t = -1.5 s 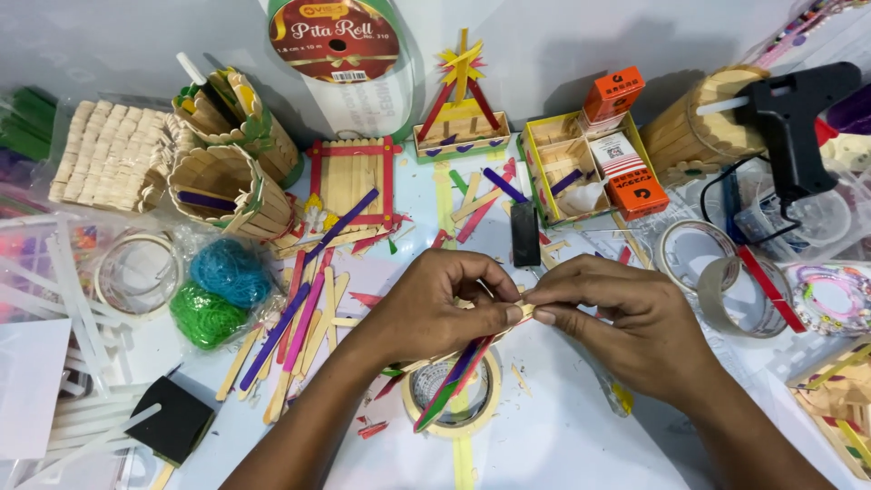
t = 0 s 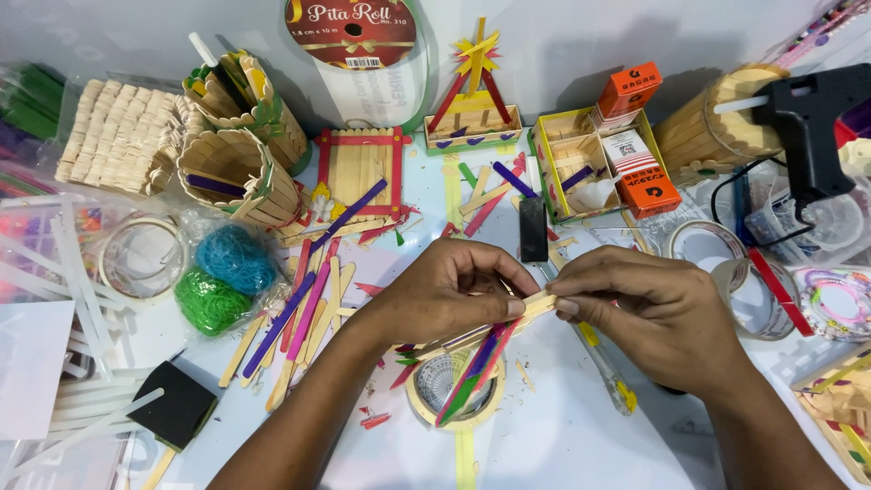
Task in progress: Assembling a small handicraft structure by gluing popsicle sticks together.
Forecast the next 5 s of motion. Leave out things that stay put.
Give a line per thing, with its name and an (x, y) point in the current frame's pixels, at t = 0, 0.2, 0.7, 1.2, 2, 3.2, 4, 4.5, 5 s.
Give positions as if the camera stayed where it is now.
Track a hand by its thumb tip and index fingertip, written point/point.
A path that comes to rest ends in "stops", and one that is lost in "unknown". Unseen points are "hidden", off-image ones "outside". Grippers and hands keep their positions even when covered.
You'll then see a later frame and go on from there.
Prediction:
popsicle stick airplane with colorful wings: (476, 335) (478, 334) (479, 334) (485, 333) (480, 330) (480, 316) (483, 327) (485, 324) (484, 332)
left hand: (524, 307)/(537, 295) (524, 307)/(537, 296) (520, 307)/(536, 302) (524, 310)/(535, 304) (520, 303)/(531, 300) (511, 282)/(518, 272) (522, 295)/(532, 284) (523, 294)/(533, 285) (528, 303)/(537, 286)
right hand: (559, 310)/(549, 287) (557, 308)/(546, 290) (556, 311)/(548, 291) (561, 315)/(554, 274) (563, 311)/(554, 271) (557, 283)/(548, 247) (555, 291)/(544, 266) (556, 293)/(544, 269) (555, 291)/(544, 279)

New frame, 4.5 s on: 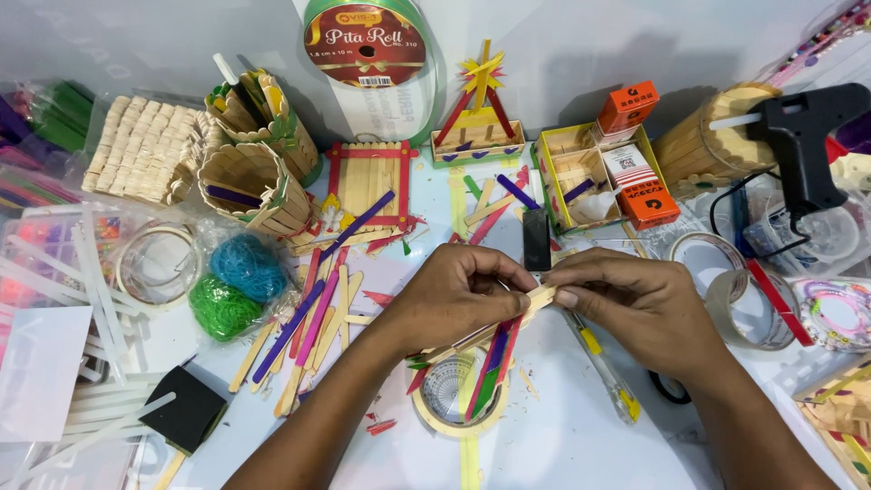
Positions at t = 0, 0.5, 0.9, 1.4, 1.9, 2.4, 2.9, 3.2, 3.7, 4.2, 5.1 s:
popsicle stick airplane with colorful wings: (490, 331) (489, 338) (492, 337) (492, 333) (493, 338) (490, 341) (473, 334) (456, 333) (378, 345) (399, 361) (415, 361)
small white glue bottle: (592, 207) (592, 207) (592, 207) (592, 207) (592, 207) (592, 207) (592, 207) (592, 207) (592, 207) (594, 209) (625, 227)
left hand: (527, 301)/(536, 293) (531, 310)/(540, 294) (534, 308)/(541, 303) (528, 311)/(538, 310) (547, 316)/(546, 311) (544, 313)/(542, 308) (524, 293)/(529, 286) (505, 278)/(516, 270) (425, 286)/(437, 272) (441, 297)/(447, 287) (458, 306)/(472, 297)
right hand: (558, 301)/(547, 277) (558, 299)/(547, 287) (553, 305)/(544, 289) (557, 308)/(547, 282) (553, 313)/(545, 292) (571, 302)/(554, 289) (593, 289)/(572, 269) (586, 291)/(570, 271) (592, 285)/(593, 281) (606, 221)/(634, 191) (646, 219)/(639, 212)

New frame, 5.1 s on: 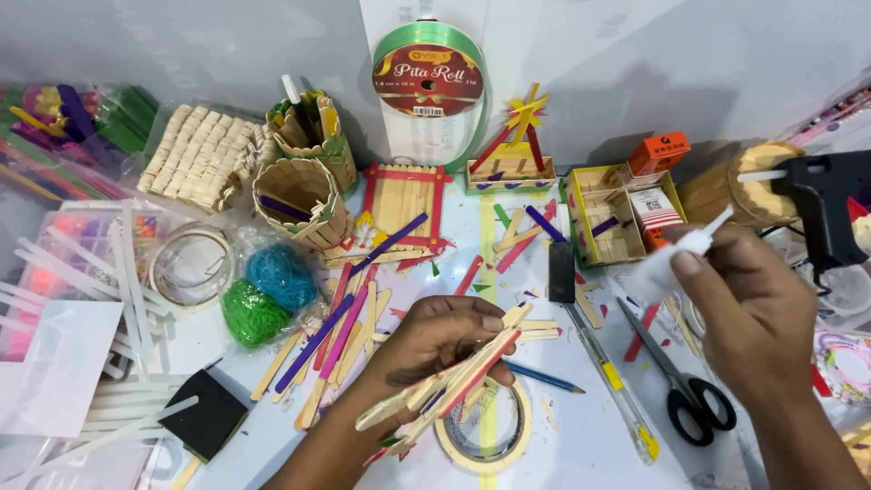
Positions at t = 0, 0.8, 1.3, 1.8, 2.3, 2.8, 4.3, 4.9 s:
popsicle stick airplane with colorful wings: (449, 380) (467, 387) (464, 385) (465, 385) (467, 383) (468, 384) stops
small white glue bottle: (667, 265) (593, 318) (585, 323) (585, 322) (585, 321) (584, 322) (575, 330) (590, 318)
left hand: (495, 329)/(508, 322) (508, 334)/(517, 329) (507, 327)/(517, 328) (510, 327)/(519, 330) (513, 324)/(517, 328) stops
right hand: (683, 259)/(676, 252) (600, 322)/(583, 298) (591, 325)/(578, 301) (594, 323)/(577, 303) (600, 322)/(580, 301) (599, 323)/(581, 302) (587, 343)/(576, 314) (588, 328)/(590, 299)

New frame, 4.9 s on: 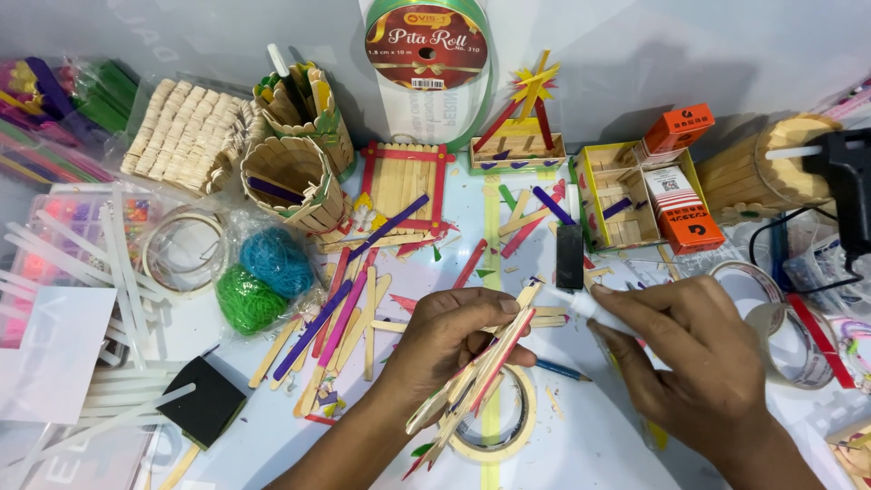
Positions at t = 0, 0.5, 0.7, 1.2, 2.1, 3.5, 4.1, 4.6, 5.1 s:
popsicle stick airplane with colorful wings: (475, 372) (494, 386) (514, 399) (521, 385) (518, 372) (527, 332) (536, 280) (500, 269) (535, 262)
small white glue bottle: (602, 313) (645, 296) (652, 314) (652, 344) (652, 362) (688, 375) (690, 369) (623, 367) (695, 337)
left hand: (515, 308)/(521, 313) (536, 333)/(532, 338) (555, 348)/(547, 352) (575, 362)/(566, 349) (550, 366)/(556, 344) (517, 370)/(511, 288) (579, 368)/(580, 334) (526, 308)/(553, 294) (517, 307)/(531, 335)
right hand: (598, 320)/(600, 289) (615, 307)/(609, 289) (601, 314)/(583, 308) (582, 354)/(577, 344) (590, 358)/(580, 332) (609, 358)/(625, 325) (622, 335)/(640, 318) (553, 347)/(572, 319) (631, 317)/(648, 297)

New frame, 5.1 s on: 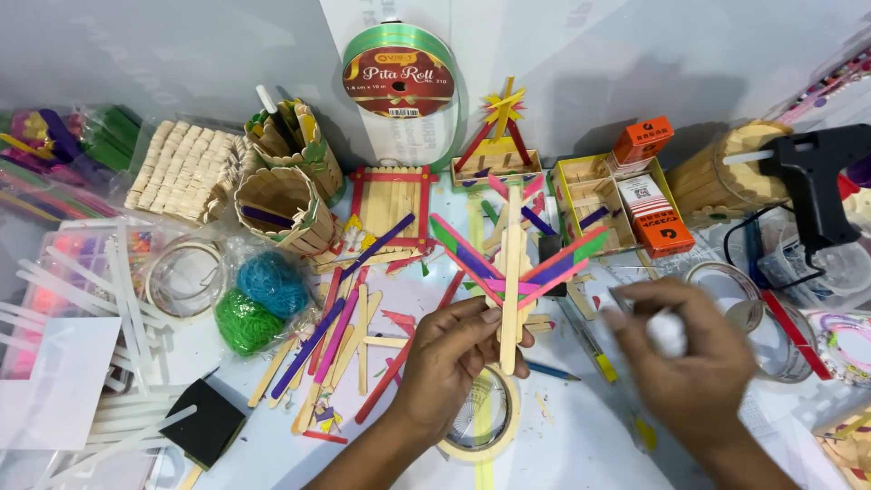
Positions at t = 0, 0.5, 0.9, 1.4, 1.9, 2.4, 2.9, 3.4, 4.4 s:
popsicle stick airplane with colorful wings: (513, 269) (541, 286) (544, 269) (525, 280) stops
small white glue bottle: (666, 332) (668, 299) (674, 301) (657, 306) (596, 316) (574, 316) (566, 324) stops
left hand: (499, 313)/(513, 339) (507, 325)/(528, 344) (519, 332)/(503, 297) (494, 311)/(490, 281) (519, 330)/(501, 299) stops
right hand: (606, 317)/(621, 297) (611, 297)/(615, 291) (617, 290)/(620, 288) (628, 301)/(637, 283) (586, 341)/(575, 270) (571, 330)/(568, 288) (561, 333)/(562, 296) stops

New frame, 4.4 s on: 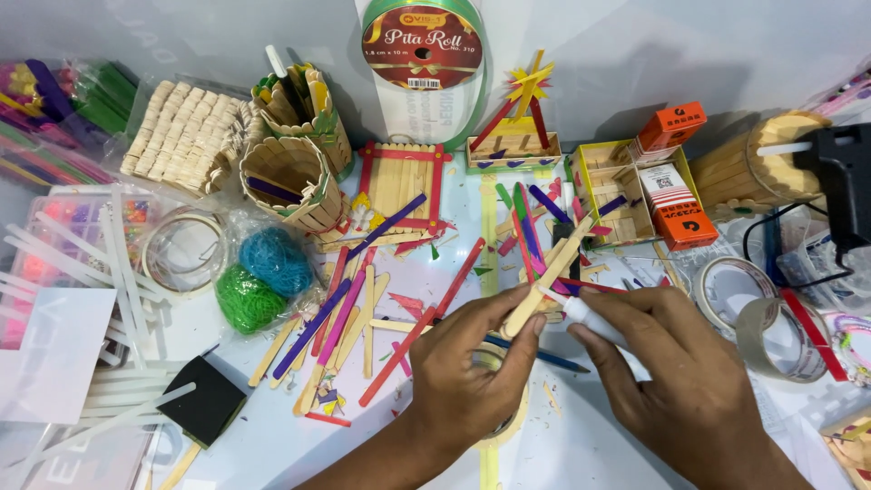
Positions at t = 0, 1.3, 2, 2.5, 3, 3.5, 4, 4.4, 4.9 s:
popsicle stick airplane with colorful wings: (551, 274) (578, 320) (578, 323) (577, 323) (577, 324) (576, 325) (578, 324) (560, 293) (521, 256)
small white glue bottle: (592, 321) (606, 321) (613, 320) (611, 319) (612, 319) (615, 317) (615, 316) (708, 294) (740, 245)
left hand: (538, 316)/(523, 286) (552, 335)/(566, 313) (551, 338)/(563, 318) (547, 339)/(561, 319) (549, 340)/(561, 320) (554, 341)/(560, 318) (554, 343)/(560, 319) (523, 309)/(519, 287) (471, 278)/(468, 255)
right hand: (580, 329)/(583, 290) (561, 336)/(559, 323) (563, 334)/(563, 327) (563, 336)/(565, 331) (562, 338)/(563, 331) (561, 338)/(565, 327) (561, 338)/(567, 332) (633, 312)/(641, 293) (725, 241)/(681, 251)

